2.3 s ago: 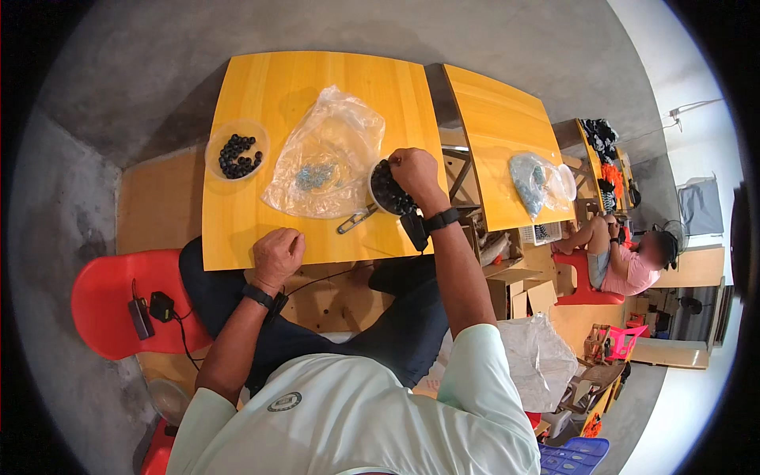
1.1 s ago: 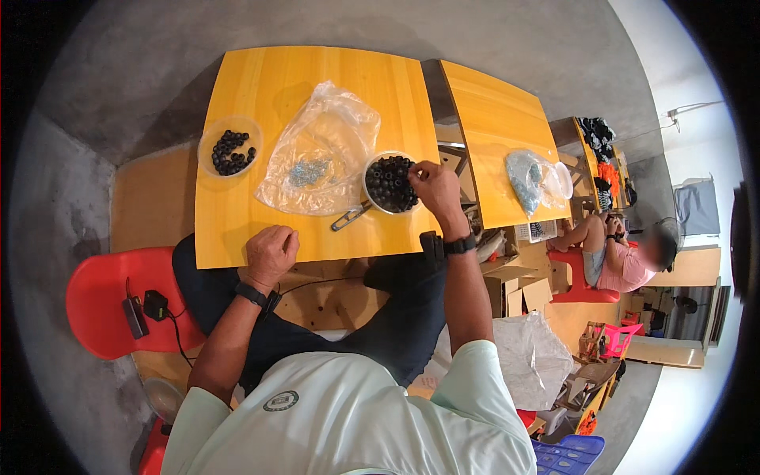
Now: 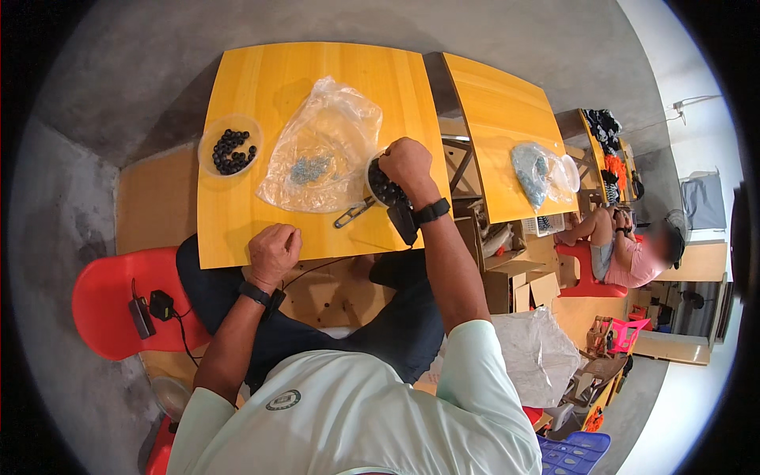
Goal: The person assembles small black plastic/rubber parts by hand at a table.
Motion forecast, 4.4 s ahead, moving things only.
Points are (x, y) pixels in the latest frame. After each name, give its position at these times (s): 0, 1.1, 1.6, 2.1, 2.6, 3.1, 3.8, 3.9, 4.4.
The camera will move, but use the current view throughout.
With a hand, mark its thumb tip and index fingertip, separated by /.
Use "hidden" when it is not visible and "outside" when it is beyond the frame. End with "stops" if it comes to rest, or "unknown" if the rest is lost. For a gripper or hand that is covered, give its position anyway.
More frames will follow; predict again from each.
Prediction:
black hollow plastic bead: hidden hidden (326, 254) (332, 262) (337, 268) (330, 266) (333, 269) (340, 268) (421, 267)
small black plastic plug: hidden hidden hidden (296, 276) (286, 227) stops
left hand: (296, 232)/(292, 235) (296, 232)/(292, 234) (318, 262)/(321, 242) (317, 272)/(318, 262) (286, 231)/(284, 221) (319, 272)/(319, 255) (331, 277)/(329, 267) (338, 279)/(335, 269) (317, 144)/(317, 142)
right hand: (385, 159)/(390, 159) (385, 168)/(388, 164) (335, 256)/(325, 251) (332, 265)/(323, 268) (343, 258)/(325, 252) (335, 258)/(317, 255) (340, 267)/(326, 268) (348, 266)/(338, 268) (427, 267)/(418, 276)

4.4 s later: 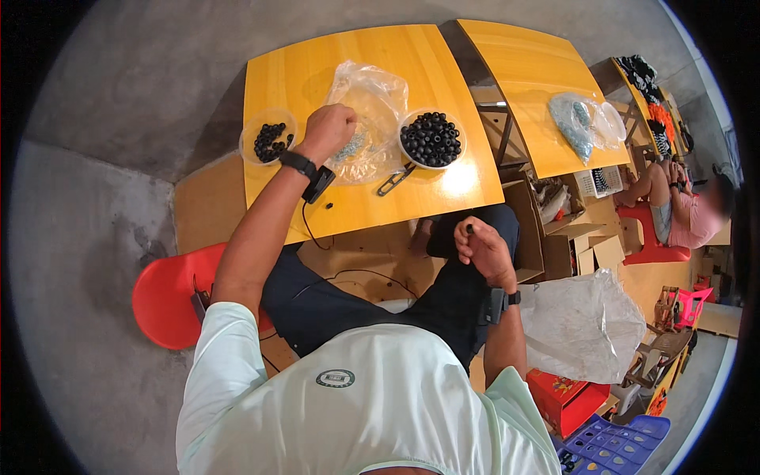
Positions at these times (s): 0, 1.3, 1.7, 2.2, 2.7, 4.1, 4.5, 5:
black hollow plastic bead: (469, 228) (483, 232) (483, 233) (444, 240) hidden (414, 250) (408, 253) (404, 254)
small black plastic plug: (329, 205) (329, 205) (329, 205) (329, 205) (329, 205) (324, 205) (379, 257) (380, 259)
tiny metal spring: hidden hidden (348, 125) (426, 227) hidden hidden (402, 251) hidden
left hand: (351, 123)/(352, 121) (350, 126)/(347, 125) (350, 128)/(349, 125) (415, 225)/(419, 219) (417, 250)/(424, 243) (330, 205)/(327, 200) (397, 256)/(400, 247) (396, 258)/(401, 251)
right hand: (476, 226)/(468, 237) (493, 230)/(482, 239) (493, 231)/(481, 240) (449, 241)/(439, 241) (424, 248)/(412, 246) (422, 250)/(411, 252) (417, 251)/(405, 254) (411, 254)/(400, 255)

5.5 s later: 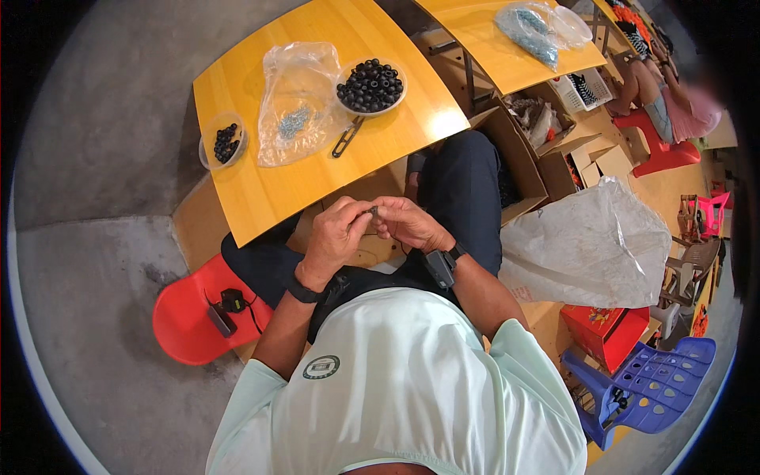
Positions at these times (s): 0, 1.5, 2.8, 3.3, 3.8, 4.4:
black hollow plastic bead: (374, 210) hidden hidden (379, 203) (385, 199) (392, 192)
left hand: (368, 217)/(370, 206) (366, 220)/(371, 211) (372, 215)/(371, 206) (377, 212)/(376, 202) (382, 208)/(385, 188) (386, 202)/(390, 186)
right hand: (381, 207)/(371, 213) (367, 216)/(358, 219) (379, 204)/(363, 210) (388, 199)/(368, 202) (390, 195)/(372, 195) (398, 192)/(383, 195)

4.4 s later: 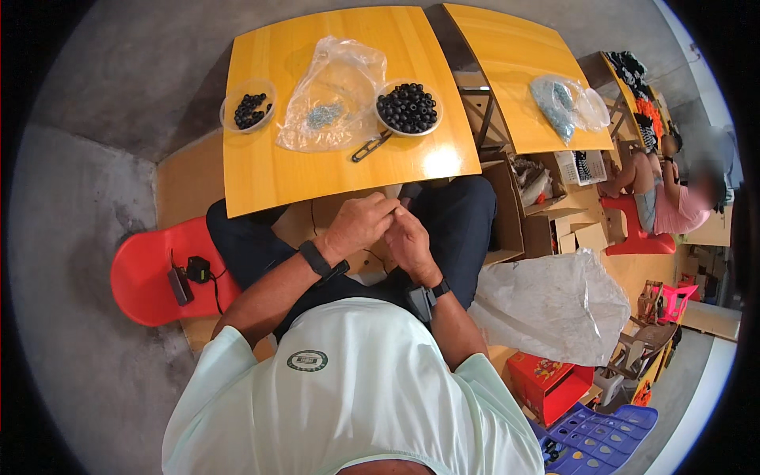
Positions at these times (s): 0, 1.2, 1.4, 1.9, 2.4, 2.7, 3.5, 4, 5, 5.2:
black hollow plastic bead: (394, 210) hidden hidden hidden hidden (384, 196) (392, 175) (388, 175) (419, 174) (511, 176)
left hand: (387, 217)/(396, 203) (381, 199)/(374, 208) (375, 197)/(372, 205) (369, 196)/(364, 205) (363, 182)/(366, 195) (328, 167)/(323, 178) (315, 166)/(306, 179) (315, 166)/(306, 180) (315, 167)/(306, 181) (307, 168)/(298, 183)
right hand: (399, 211)/(384, 210) (368, 214)/(363, 212) (364, 212)/(360, 209) (357, 212)/(353, 209) (369, 197)/(356, 198) (392, 194)/(373, 192) (404, 177)/(384, 164) (397, 178)/(383, 169) (434, 178)/(414, 170) (520, 183)/(510, 170)

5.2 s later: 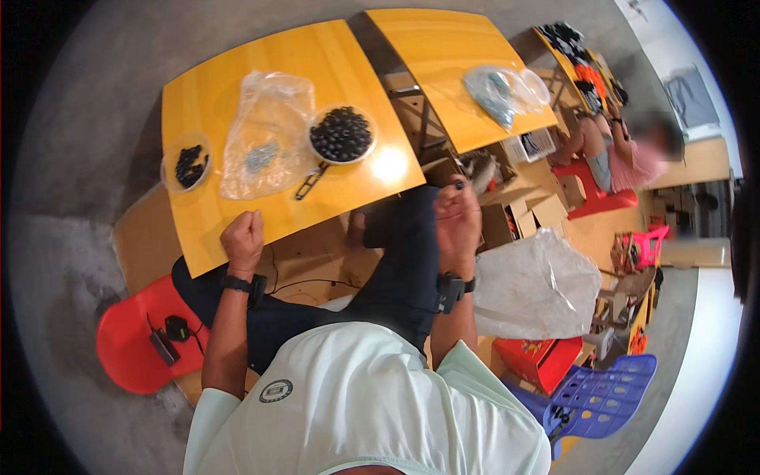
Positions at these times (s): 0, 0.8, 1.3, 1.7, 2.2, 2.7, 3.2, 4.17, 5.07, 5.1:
black hollow plastic bead: hidden hidden hidden hidden (358, 112) (404, 129) (389, 163) hidden hidden hidden
right hand: (468, 189)/(456, 178) (459, 193)/(454, 189) (366, 116)/(364, 108) (361, 116)/(351, 112) (360, 114)/(357, 109) (411, 122)/(408, 125) (389, 164)/(390, 162) (330, 159)/(326, 148) (370, 162)/(374, 156) (368, 163)/(372, 156)

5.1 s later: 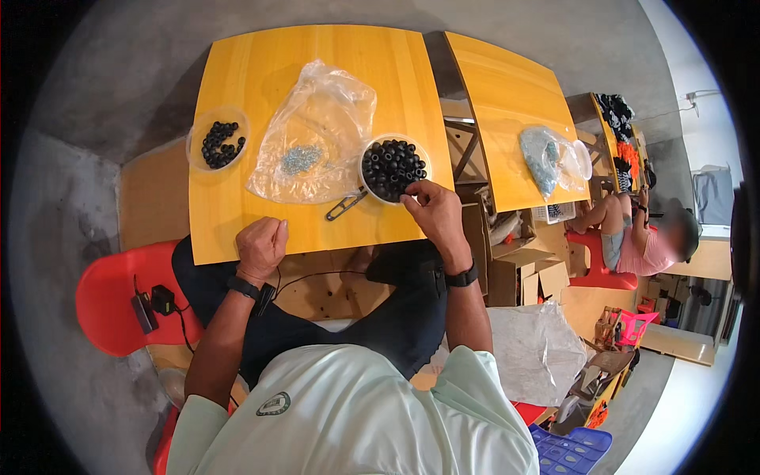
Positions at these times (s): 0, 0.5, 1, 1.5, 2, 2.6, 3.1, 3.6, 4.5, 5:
right hand: (407, 198)/(413, 192) (409, 184)/(418, 181) (420, 184)/(422, 173) (420, 174)/(419, 162) (420, 177)/(415, 167) (408, 174)/(407, 165) (395, 171)/(396, 157) (410, 169)/(414, 166) (431, 264)/(428, 269) (440, 265)/(435, 268)

